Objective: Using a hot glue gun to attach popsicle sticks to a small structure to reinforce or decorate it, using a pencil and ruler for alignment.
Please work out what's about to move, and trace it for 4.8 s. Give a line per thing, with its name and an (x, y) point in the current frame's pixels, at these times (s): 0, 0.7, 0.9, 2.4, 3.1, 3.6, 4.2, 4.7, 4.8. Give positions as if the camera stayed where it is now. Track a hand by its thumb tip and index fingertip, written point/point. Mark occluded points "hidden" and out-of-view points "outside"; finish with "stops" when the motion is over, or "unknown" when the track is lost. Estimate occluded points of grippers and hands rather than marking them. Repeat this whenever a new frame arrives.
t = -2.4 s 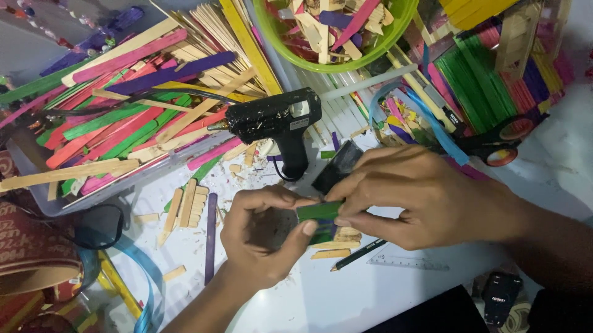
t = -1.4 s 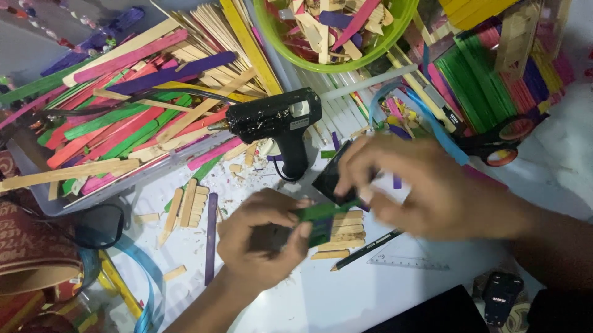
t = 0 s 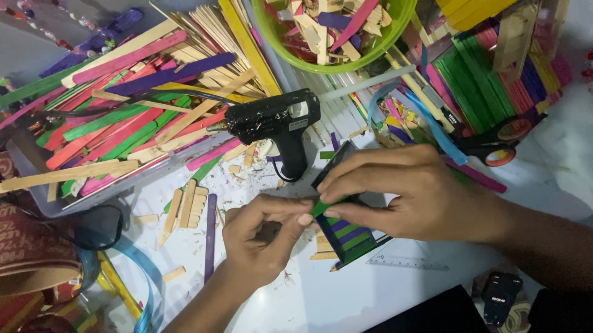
green and purple striped popsicle stick structure: (347, 233) (346, 238) (345, 239) (349, 239) (345, 246) (325, 217) (317, 230) (329, 236) (331, 236)
left hand: (306, 217)/(305, 208) (308, 219)/(306, 207) (304, 216)/(305, 210) (309, 222)/(309, 219) (267, 207)/(283, 213) (308, 240)/(316, 196) (323, 263)/(311, 200) (335, 260)/(319, 215) (332, 266)/(322, 219)
right hand: (332, 217)/(321, 197) (333, 218)/(322, 198) (329, 218)/(319, 203) (326, 223)/(321, 206) (324, 226)/(321, 209) (330, 225)/(325, 221) (335, 232)/(319, 207) (337, 233)/(319, 191) (339, 236)/(319, 194)

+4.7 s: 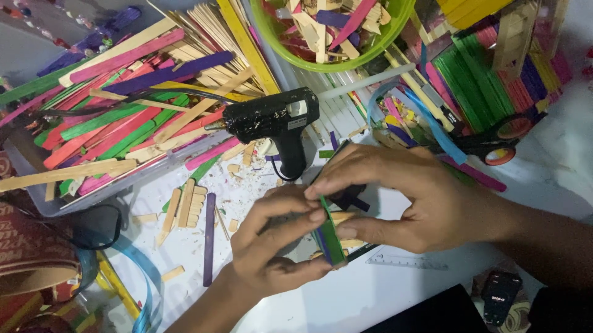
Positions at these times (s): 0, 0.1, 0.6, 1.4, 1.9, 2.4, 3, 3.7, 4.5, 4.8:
green and purple striped popsicle stick structure: (329, 236) (331, 236) (337, 241) (326, 248) (327, 250) (323, 233) (326, 230) (309, 264) (280, 180) (281, 193)
left hand: (335, 260)/(319, 214) (331, 266)/(322, 219) (342, 267)/(329, 226) (330, 271)/(315, 219) (328, 266)/(315, 221) (297, 238)/(306, 208) (313, 217)/(307, 197) (313, 231)/(315, 214) (271, 203)/(295, 194) (295, 245)/(220, 166)
right hand: (336, 233)/(318, 191) (339, 236)/(318, 194) (345, 234)/(323, 201) (333, 236)/(327, 224) (334, 237)/(323, 229) (335, 218)/(333, 200) (334, 230)/(325, 204) (330, 253)/(310, 198) (331, 217)/(326, 197) (337, 227)/(334, 209)

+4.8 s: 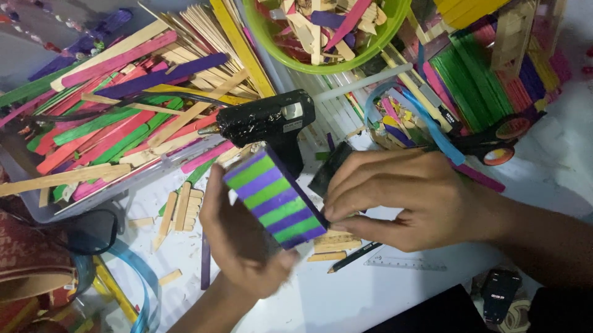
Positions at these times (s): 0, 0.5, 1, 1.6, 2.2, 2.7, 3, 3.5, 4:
green and purple striped popsicle stick structure: (275, 197) (290, 209) (289, 216) (284, 230) (283, 227) (284, 220) (290, 218) (303, 222) (330, 237)
left hand: (290, 250)/(213, 170) (329, 245)/(269, 179) (325, 254)/(323, 225) (320, 269)/(324, 252) (324, 271)/(321, 242) (313, 261)/(322, 237) (322, 255)/(325, 232) (336, 268)/(319, 211) (310, 256)/(309, 241)
right hand: (332, 232)/(328, 214) (335, 249)/(328, 237) (339, 254)/(336, 250) (329, 261)/(331, 257) (331, 260)/(331, 253) (333, 253)/(331, 246) (333, 257)/(334, 238) (339, 257)/(330, 242) (339, 238)/(335, 230)

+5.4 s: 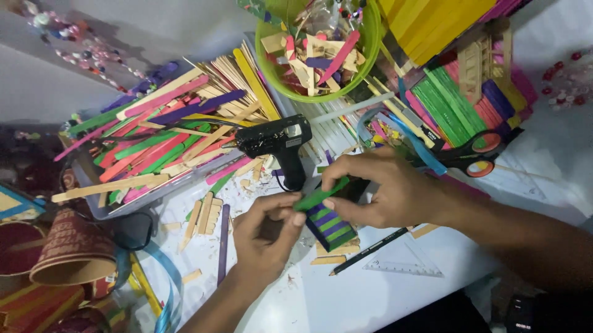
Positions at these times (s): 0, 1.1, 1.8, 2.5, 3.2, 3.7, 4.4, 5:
green and purple striped popsicle stick structure: (326, 218) (313, 190) (335, 249) (293, 227) (295, 217) (297, 217) (274, 209) (269, 208)
black sandpaper square: (352, 189) (352, 189) (352, 189) (352, 189) (332, 174) (330, 177) (329, 183) (329, 186)
panel of plain wooden sticks: (338, 247) (338, 247) (338, 247) (338, 247) (325, 216) (317, 215) (306, 214) (298, 222)
left hand: (297, 214)/(296, 200) (299, 228)/(288, 191) (294, 223)/(299, 212) (286, 208)/(290, 189) (305, 209)/(285, 192) (307, 211)/(280, 194) (295, 239)/(263, 189) (279, 240)/(259, 195)
right hand: (326, 204)/(326, 190) (326, 227)/(330, 215) (336, 231)/(316, 216) (355, 221)/(354, 208) (331, 230)/(320, 206) (334, 220)/(331, 213) (309, 220)/(322, 218) (303, 224)/(305, 225)

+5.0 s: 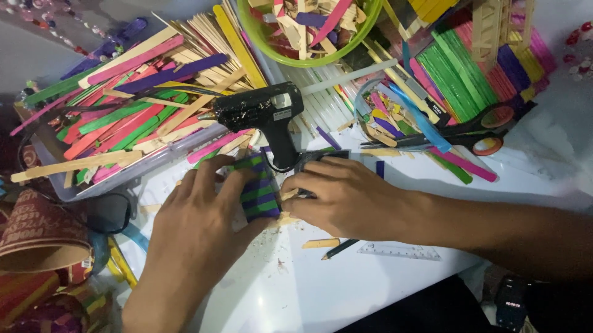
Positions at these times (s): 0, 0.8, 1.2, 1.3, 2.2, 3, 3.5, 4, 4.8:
green and purple striped popsicle stick structure: (257, 189) (258, 183) (255, 185) (258, 183) (257, 185) (254, 199) stops
pale yellow craft knife: (409, 90) (409, 90) (409, 90) (409, 90) (438, 81) (348, 193) (335, 205) (339, 216) (322, 225)
left hand: (268, 223)/(245, 175) (268, 212)/(246, 177) (269, 215)/(247, 179) (268, 214)/(248, 177) (269, 213)/(247, 176) (272, 218)/(233, 184) (265, 218)/(226, 182) (265, 220)/(229, 190) (269, 215)/(230, 186)
right hand: (293, 206)/(295, 207) (417, 166)/(417, 135) (430, 149)/(433, 135) (425, 148)/(429, 125) (448, 107)/(461, 88) (374, 208)/(368, 195) (356, 224)/(345, 198) (355, 232)/(362, 215) (370, 243)/(326, 220)

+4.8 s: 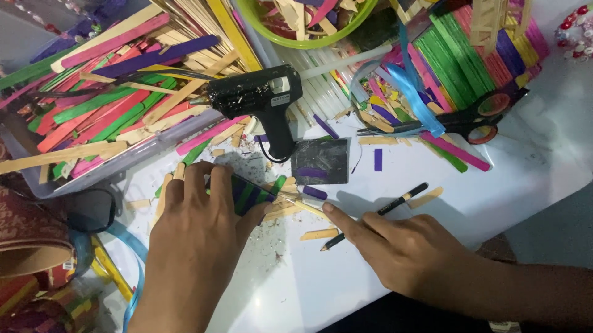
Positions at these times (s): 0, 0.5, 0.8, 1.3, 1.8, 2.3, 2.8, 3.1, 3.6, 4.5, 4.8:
pale yellow craft knife: (322, 216) (328, 214) (330, 216) (320, 208) (334, 191) (315, 207) (312, 215) (319, 220) (312, 209) (321, 217) (312, 210)
left hand: (264, 209)/(222, 180) (266, 208)/(220, 183) (268, 206)/(222, 181) (268, 207)/(221, 183) (275, 209)/(239, 176) (271, 211)/(256, 194) stops
right hand: (369, 233)/(325, 212) (355, 266)/(333, 215) (370, 236)/(340, 212) (366, 226)/(325, 210) (364, 229)/(343, 202) (343, 299)/(319, 214) (346, 314)/(318, 222) (356, 317)/(327, 227) (347, 309)/(317, 216) (358, 325)/(326, 225) (347, 313)/(318, 218)

